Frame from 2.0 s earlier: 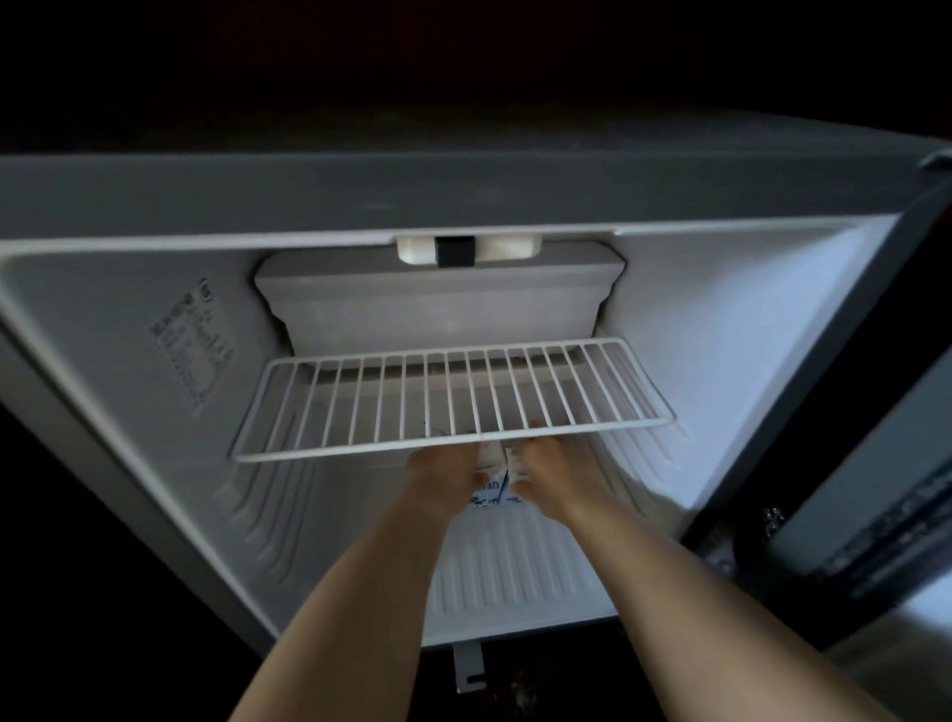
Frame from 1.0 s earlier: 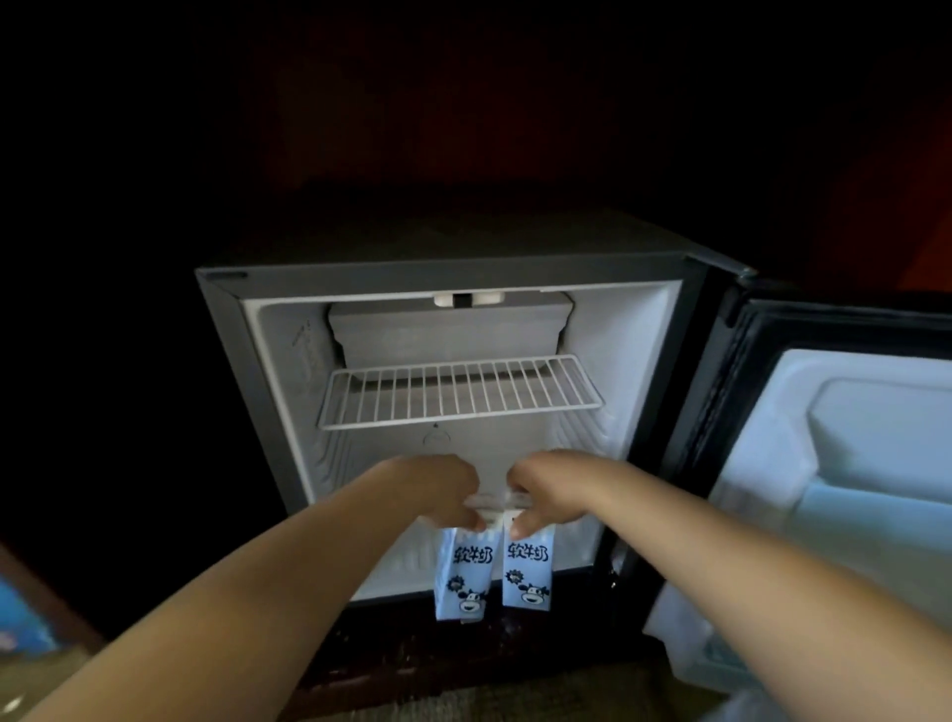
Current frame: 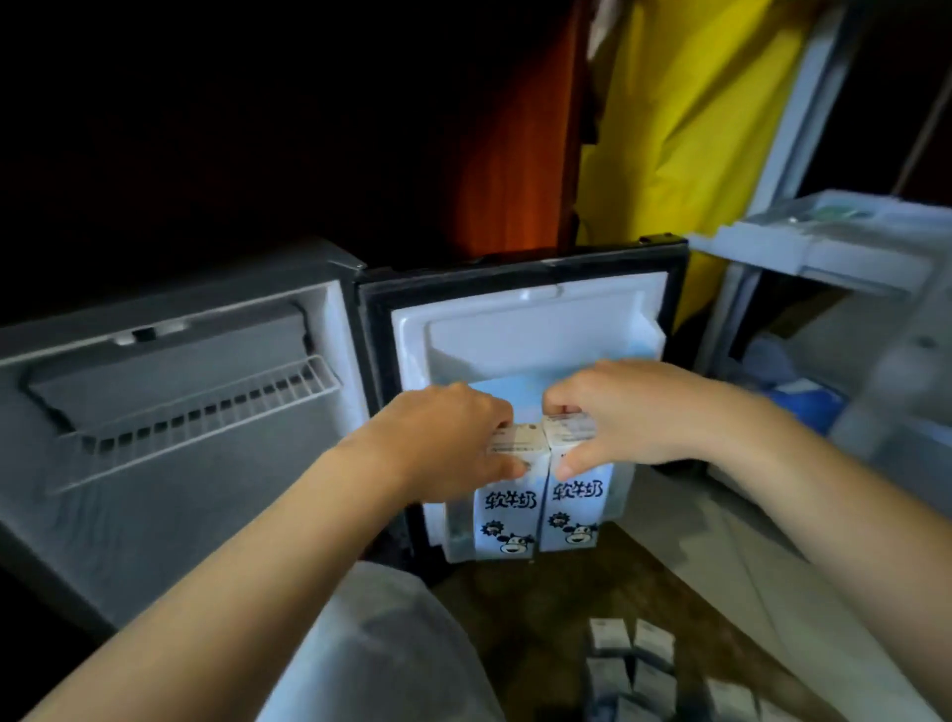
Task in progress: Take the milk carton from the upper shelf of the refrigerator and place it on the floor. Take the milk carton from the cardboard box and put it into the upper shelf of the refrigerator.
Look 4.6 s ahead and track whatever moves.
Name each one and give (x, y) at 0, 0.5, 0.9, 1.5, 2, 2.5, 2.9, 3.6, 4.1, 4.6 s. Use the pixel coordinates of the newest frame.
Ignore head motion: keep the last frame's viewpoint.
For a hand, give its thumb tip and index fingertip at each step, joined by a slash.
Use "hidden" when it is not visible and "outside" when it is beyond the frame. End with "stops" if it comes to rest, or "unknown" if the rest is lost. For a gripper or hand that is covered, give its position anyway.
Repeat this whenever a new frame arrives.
blue and white milk carton: (509, 499) (692, 653) outside outside outside outside outside hidden hidden hidden
blue and white milk carton: (576, 488) (758, 664) outside outside outside outside outside hidden hidden hidden
left hand: (532, 456)/(505, 438) (701, 629)/(690, 590) outside/(732, 694) outside outside outside/(711, 719) (648, 619)/(615, 625) (69, 570)/(72, 560) outside outside
right hand: (545, 472)/(558, 424) (727, 644)/(730, 612) outside/(778, 708) outside outside outside/(755, 717) (649, 610)/(642, 594) (138, 534)/(151, 518) outside outside

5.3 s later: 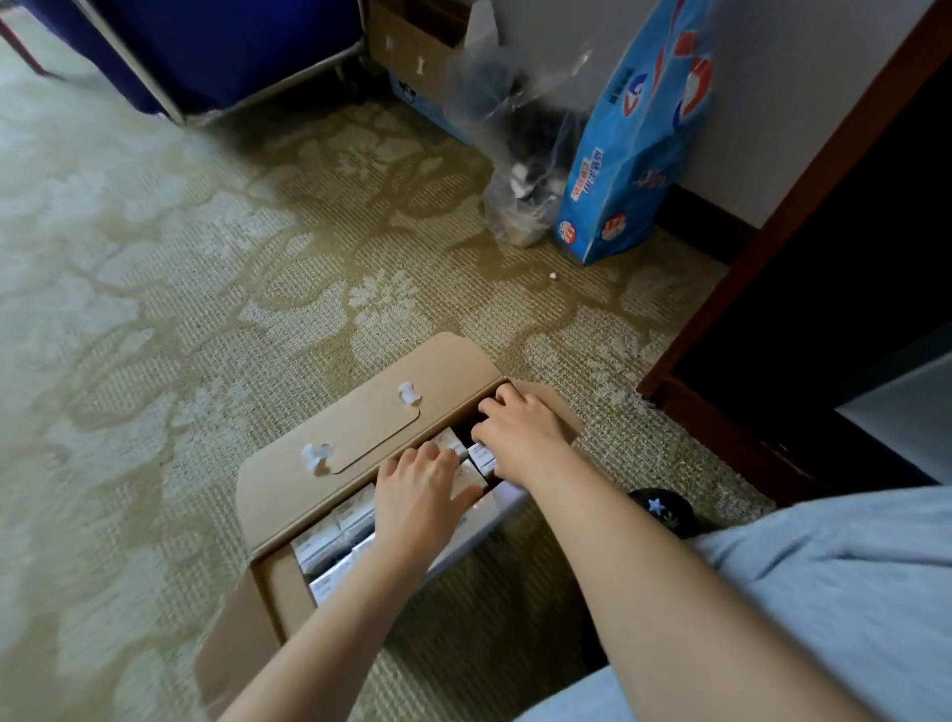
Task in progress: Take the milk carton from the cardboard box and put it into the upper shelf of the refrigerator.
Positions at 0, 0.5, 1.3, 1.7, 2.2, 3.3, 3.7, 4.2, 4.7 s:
blue and white milk carton: (466, 481) (466, 473) (469, 442) (902, 353) hidden outside outside outside outside
blue and white milk carton: (485, 457) (484, 456) (539, 388) outside hidden outside outside outside outside
left hand: (483, 475)/(457, 451) (477, 490)/(448, 472) (464, 403)/(442, 373) (799, 304)/(732, 228) unknown
right hand: (494, 452)/(480, 432) (489, 443)/(475, 422) (530, 376)/(525, 326) outside unknown

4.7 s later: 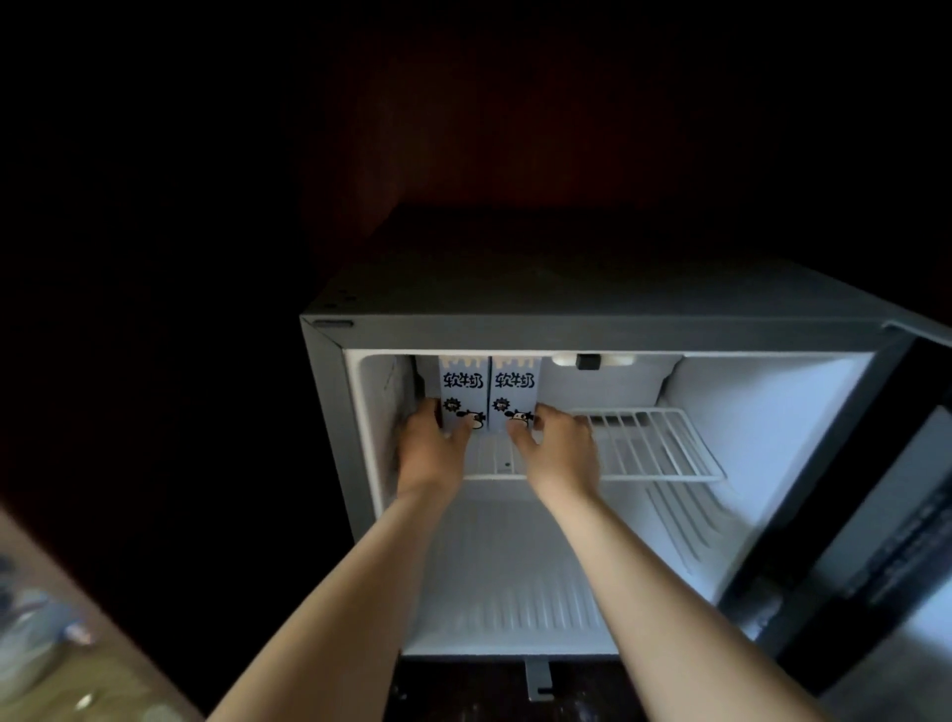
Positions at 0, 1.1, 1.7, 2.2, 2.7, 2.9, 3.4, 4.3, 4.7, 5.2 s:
blue and white milk carton: hidden hidden hidden outside outside outside outside hidden hidden (532, 464)
blue and white milk carton: hidden outside outside outside outside outside outside hidden hidden (638, 472)
left hand: (467, 416)/(455, 407) outside unknown
right hand: (512, 416)/(526, 422) outside outside outside outside outside outside unknown

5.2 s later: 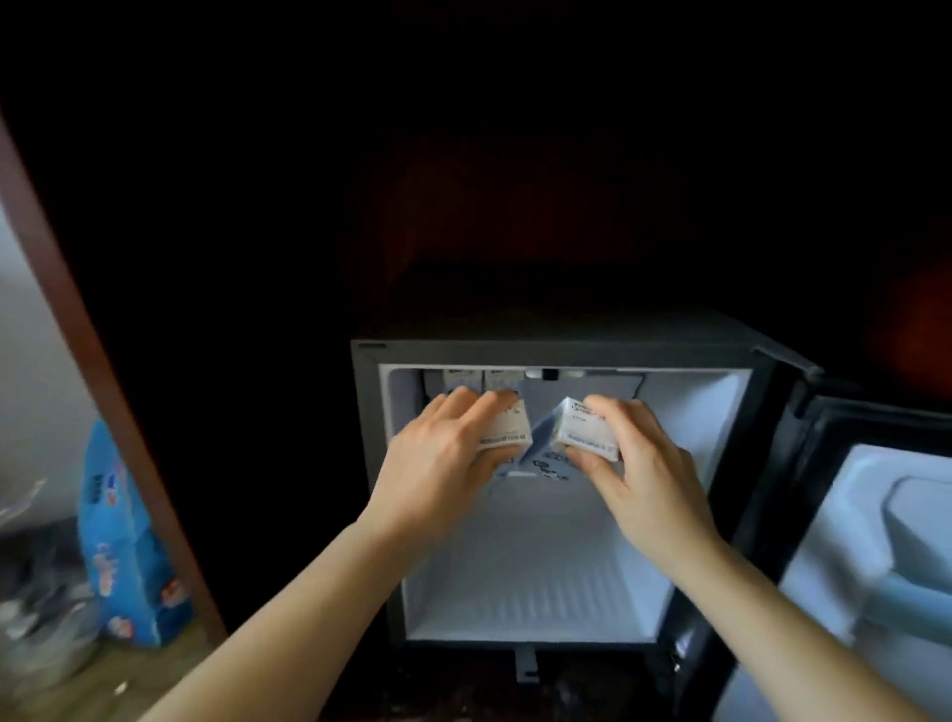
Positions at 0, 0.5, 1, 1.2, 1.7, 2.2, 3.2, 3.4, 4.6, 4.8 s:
blue and white milk carton: (504, 435) (552, 426) (545, 423) (543, 422) (544, 421) (543, 414) (539, 401) stops
blue and white milk carton: (571, 438) (595, 428) (589, 424) (585, 424) (586, 423) (583, 414) (580, 398) stops
left hand: (510, 447)/(512, 389) (560, 426)/(562, 393) (529, 425)/(527, 424) (525, 432)/(520, 445) (530, 428)/(517, 433) (528, 426)/(516, 434) (522, 445)/(515, 458) (499, 460)/(489, 470) outside outside
right hand: (568, 451)/(581, 405) (585, 436)/(592, 399) (576, 422)/(591, 402) (568, 431)/(588, 424) (574, 429)/(595, 432) (559, 432)/(592, 412) (564, 420)/(580, 433) (533, 439)/(547, 450) outside outside

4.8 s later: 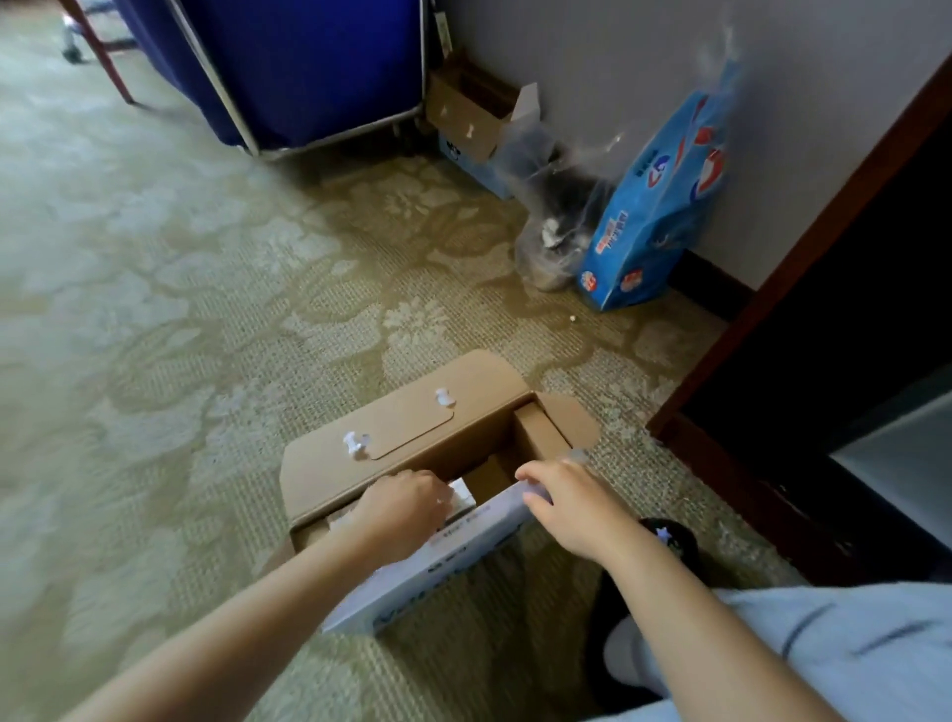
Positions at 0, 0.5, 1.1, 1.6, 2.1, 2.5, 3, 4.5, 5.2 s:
blue and white milk carton: (457, 497) (452, 494) (527, 425) outside outside outside outside outside outside
left hand: (453, 497)/(455, 497) (454, 491)/(453, 463) (537, 396)/(529, 370) outside outside outside outside outside outside
right hand: (523, 484)/(510, 467) (512, 487)/(498, 477) (522, 427)/(531, 368) (937, 341)/outside outside outside outside outside outside

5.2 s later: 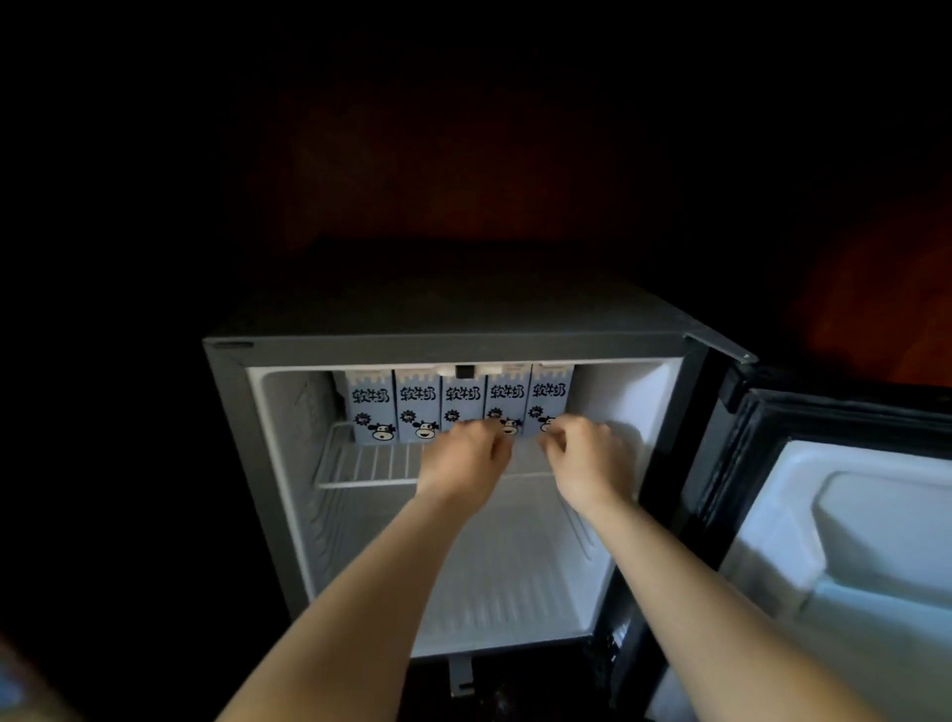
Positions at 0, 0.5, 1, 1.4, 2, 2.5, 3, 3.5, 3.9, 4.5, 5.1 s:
blue and white milk carton: hidden hidden hidden hidden hidden hidden hidden hidden hidden outside (451, 550)
left hand: (505, 434)/(496, 452) (287, 576)/(291, 574) outside unknown
right hand: (544, 426)/(545, 432) (349, 527)/(361, 518) outside unknown

